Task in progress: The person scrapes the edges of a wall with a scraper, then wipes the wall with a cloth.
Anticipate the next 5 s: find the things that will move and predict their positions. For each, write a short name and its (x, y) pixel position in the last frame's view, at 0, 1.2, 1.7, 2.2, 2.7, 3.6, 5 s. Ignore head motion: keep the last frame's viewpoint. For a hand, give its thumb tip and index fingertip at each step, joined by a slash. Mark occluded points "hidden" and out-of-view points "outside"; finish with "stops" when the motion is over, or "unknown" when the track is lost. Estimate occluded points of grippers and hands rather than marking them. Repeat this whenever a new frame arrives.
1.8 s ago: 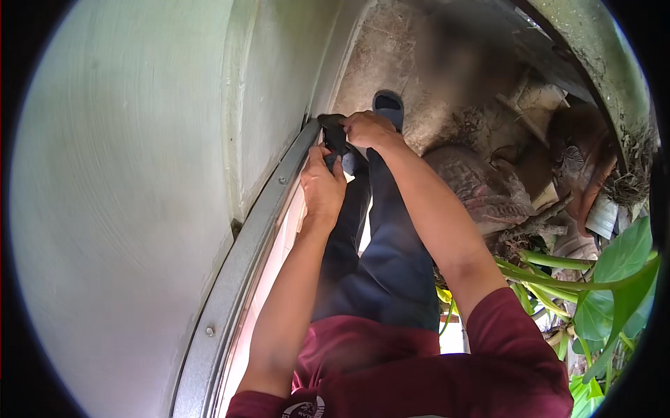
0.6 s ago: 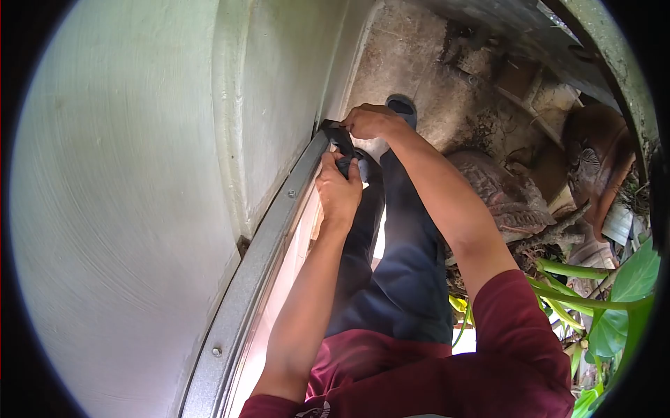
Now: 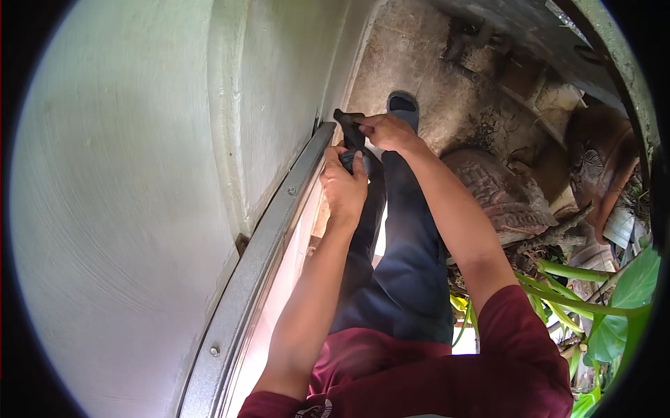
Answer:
dark gray cloth: (352, 141) (352, 212) (347, 214) (344, 216) (345, 213) (350, 185) (341, 152)
metal scraper with blue handle: (356, 120) (345, 121) (342, 118) (346, 118) (337, 118) (383, 117) (339, 121)
left hand: (359, 155)/(346, 155) (348, 215)/(325, 200) (337, 215)/(315, 202) (332, 220)/(315, 205) (336, 217)/(333, 208) (346, 193)/(339, 184) (348, 158)/(335, 149)
right hand: (363, 130)/(356, 123) (363, 125)/(356, 122) (355, 119)/(350, 119) (359, 121)/(352, 119) (354, 121)/(349, 119) (373, 129)/(383, 131) (337, 136)/(341, 125)

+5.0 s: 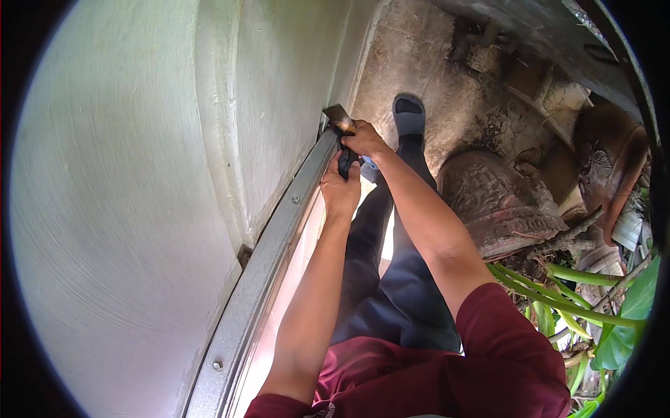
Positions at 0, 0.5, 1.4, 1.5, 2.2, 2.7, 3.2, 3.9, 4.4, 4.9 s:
dark gray cloth: (347, 157) (348, 163) (354, 153) (352, 159) (344, 186) (340, 179) (345, 186) (341, 204) (344, 213) (340, 178)
metal scraper with blue handle: (344, 125) (349, 126) (369, 121) (360, 128) (344, 142) (339, 136) (346, 139) (335, 155) (335, 166) (366, 143)
left hand: (354, 163)/(341, 154) (356, 169)/(346, 160) (358, 163)/(354, 155) (357, 166)/(353, 159) (348, 196)/(345, 187) (345, 188)/(344, 181) (347, 195)/(347, 190) (339, 207)/(343, 204) (345, 216)/(337, 208) (345, 201)/(338, 201)
right hand: (343, 141)/(347, 129) (343, 143)/(340, 133) (352, 134)/(349, 123) (349, 143)/(345, 130) (338, 169)/(322, 146) (338, 157)/(326, 136) (338, 165)/(323, 146) (332, 181)/(313, 158) (341, 198)/(314, 171) (361, 145)/(350, 139)

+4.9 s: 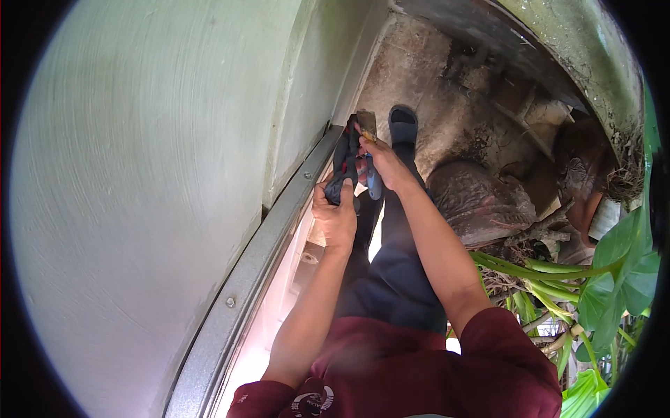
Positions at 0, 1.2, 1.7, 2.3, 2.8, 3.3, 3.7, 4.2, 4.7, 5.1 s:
dark gray cloth: (344, 164) (337, 169) (336, 177) (355, 198) (346, 176) (343, 212) (344, 195) (358, 157) (339, 148) (330, 184)
metal scraper with blue handle: (367, 138) (339, 136) (358, 173) (336, 151) (340, 136) (326, 158) (336, 151) (390, 133) (341, 119) (329, 135)
left hand: (348, 181)/(341, 182) (345, 177)/(341, 181) (340, 187)/(336, 188) (359, 218)/(357, 214) (350, 188)/(347, 187) (350, 233)/(345, 231) (349, 210)/(345, 213) (358, 185)/(350, 183) (354, 168)/(347, 166) (349, 226)/(344, 218)
right hand: (364, 139)/(354, 134) (347, 147)/(347, 143) (343, 145)/(343, 144) (347, 159)/(341, 149) (352, 143)/(348, 136) (338, 170)/(334, 159) (352, 158)/(343, 146) (369, 138)/(376, 131) (338, 132)/(343, 123) (322, 155)/(328, 143)

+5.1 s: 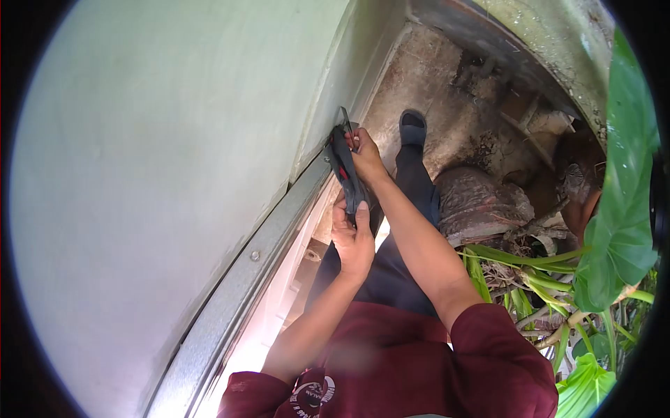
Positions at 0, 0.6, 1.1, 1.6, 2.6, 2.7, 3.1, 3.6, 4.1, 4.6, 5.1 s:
dark gray cloth: (347, 169) (342, 197) (363, 196) (340, 199) (313, 344) (322, 349) (344, 351) (337, 376) (329, 411) (325, 414) (339, 387)
metal scraper with blue handle: (347, 127) (342, 153) (377, 159) (345, 163) (334, 289) (353, 291) (425, 316) outside outside outside (397, 409)
left hand: (363, 205)/(359, 198) (361, 237)/(357, 230) (374, 242)/(370, 229) (350, 239)/(346, 228) (311, 387)/(311, 382) (312, 392)/(313, 387) (322, 385)/(316, 372) (301, 348)/(295, 320) (325, 397)/(316, 384) (313, 412)/(311, 397) (329, 386)/(346, 378)
right hand: (339, 145)/(346, 135) (342, 177)/(333, 149) (356, 164)/(363, 144) (331, 172)/(328, 165) (301, 303)/(291, 276) (317, 305)/(310, 279) (378, 317)/(386, 298) (367, 417)/(383, 411) outside outside (339, 406)/(356, 377)

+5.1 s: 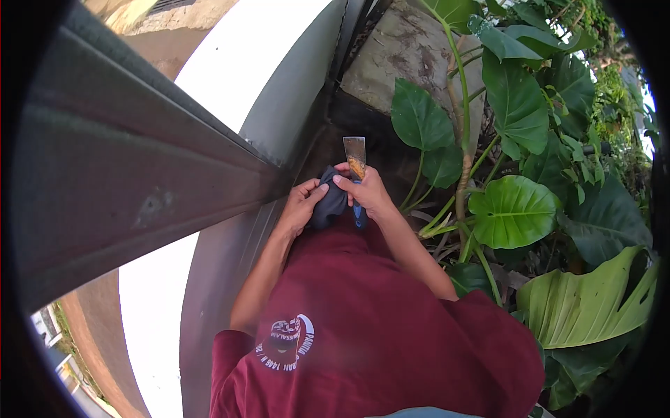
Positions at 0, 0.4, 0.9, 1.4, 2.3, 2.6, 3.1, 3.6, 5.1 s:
dark gray cloth: (330, 199) (346, 153) (342, 151) (338, 135) (331, 93) (332, 93) (332, 94) (331, 91) (336, 94)
metal scraper with blue handle: (357, 168) (401, 113) (432, 29) outside (393, 85) (391, 91) (393, 95) (392, 96) (370, 95)
left hand: (326, 186)/(332, 187) (334, 139)/(337, 143) (331, 136)/(335, 140) (328, 123)/(327, 129) (331, 86)/(323, 87) (329, 85)/(318, 85) (330, 89)/(321, 87) (332, 87)/(326, 86) (326, 85)/(320, 83)
right hand: (336, 179)/(337, 169) (385, 114)/(387, 116) (400, 19)/(407, 18) outside (385, 89)/(385, 86) (384, 95)/(381, 90) (385, 99)/(382, 93) (384, 99)/(383, 95) (377, 103)/(368, 83)

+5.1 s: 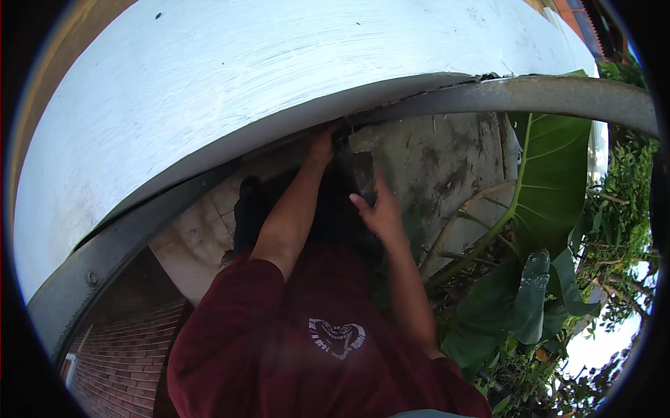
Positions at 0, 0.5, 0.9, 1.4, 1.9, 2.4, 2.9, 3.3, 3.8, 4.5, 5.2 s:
metal scraper with blue handle: (365, 183) (357, 159) (349, 149) (355, 180) (336, 176) (336, 180) (333, 190) (330, 184) (325, 187) (326, 164) (326, 165)
right hand: (363, 198)/(378, 168) (362, 176)/(366, 153) (356, 161)/(360, 154) (356, 202)/(368, 183) (326, 195)/(344, 180) (326, 192)/(344, 178) (327, 202)/(342, 189) (324, 195)/(339, 182) (319, 194)/(334, 184) (315, 176)/(333, 166) (316, 175)/(334, 164)

